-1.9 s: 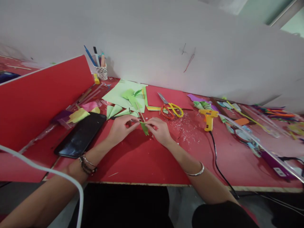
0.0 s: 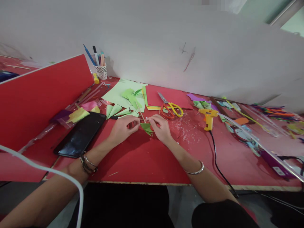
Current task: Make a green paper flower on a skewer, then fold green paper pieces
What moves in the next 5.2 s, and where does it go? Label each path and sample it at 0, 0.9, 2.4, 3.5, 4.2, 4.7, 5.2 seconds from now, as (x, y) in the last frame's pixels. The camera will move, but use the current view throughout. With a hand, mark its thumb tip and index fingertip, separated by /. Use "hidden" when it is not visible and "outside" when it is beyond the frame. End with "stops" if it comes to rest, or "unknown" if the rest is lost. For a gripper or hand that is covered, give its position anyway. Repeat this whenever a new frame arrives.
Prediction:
folded green paper cone cluster: (146, 128) (146, 128) (142, 131) stops
left hand: (139, 124)/(139, 126) (139, 124)/(140, 126) (143, 129)/(142, 128) (140, 129)/(136, 132) stops
right hand: (149, 120)/(146, 122) (153, 118)/(153, 123) (143, 128)/(141, 127) (146, 124)/(142, 117) (149, 120)/(146, 122) (147, 122)/(150, 124) (146, 123)/(149, 124)

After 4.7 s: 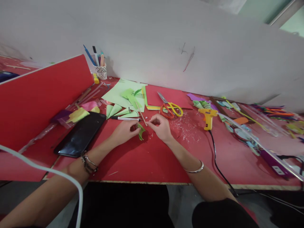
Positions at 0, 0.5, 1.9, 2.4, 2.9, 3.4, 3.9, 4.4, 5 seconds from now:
right hand: (147, 122)/(150, 124) (146, 123)/(148, 124) (143, 128)/(141, 127) (142, 128)/(142, 127) (150, 118)/(150, 120) (152, 117)/(146, 117) (149, 120)/(152, 120) (152, 117)/(152, 121) (154, 115)/(155, 122)

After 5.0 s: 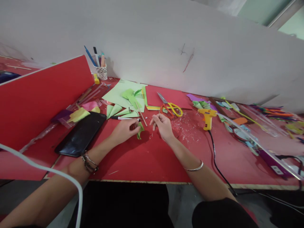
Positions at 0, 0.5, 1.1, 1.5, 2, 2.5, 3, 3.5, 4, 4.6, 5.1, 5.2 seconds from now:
right hand: (154, 115)/(155, 121) (151, 118)/(151, 118) (148, 121)/(149, 121) (153, 116)/(149, 116) (152, 117)/(147, 118) (151, 118)/(147, 118) (142, 128)/(139, 126) (144, 126)/(143, 127) (143, 127)/(141, 127) (144, 128)/(145, 128) (144, 127)/(141, 121) (143, 126)/(141, 125)

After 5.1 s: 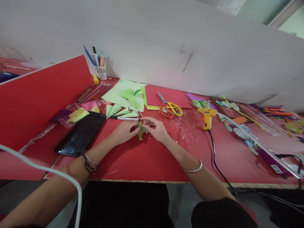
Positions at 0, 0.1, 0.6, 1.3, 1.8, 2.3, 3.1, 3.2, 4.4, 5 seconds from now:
left hand: (141, 128)/(139, 132) (141, 128)/(139, 132) (140, 128)/(137, 133) (140, 127)/(135, 133) (140, 126)/(135, 132) (140, 125)/(135, 132) (141, 125)/(137, 131) (141, 124)/(139, 129) (140, 122)/(138, 125) (139, 122)/(133, 124)
right hand: (143, 126)/(141, 121) (143, 126)/(140, 125) (143, 126)/(143, 128) (150, 118)/(149, 120) (147, 122)/(144, 122) (142, 126)/(141, 127) stops

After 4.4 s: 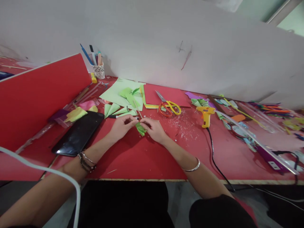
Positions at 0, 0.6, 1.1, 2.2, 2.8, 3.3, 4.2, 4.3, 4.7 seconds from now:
left hand: (139, 121)/(136, 124) (137, 121)/(132, 123) (138, 122)/(133, 125) (137, 127)/(130, 130) (137, 126)/(134, 127) (136, 126)/(130, 128) (137, 126)/(132, 129) (137, 126)/(130, 128) (137, 127)/(129, 129)

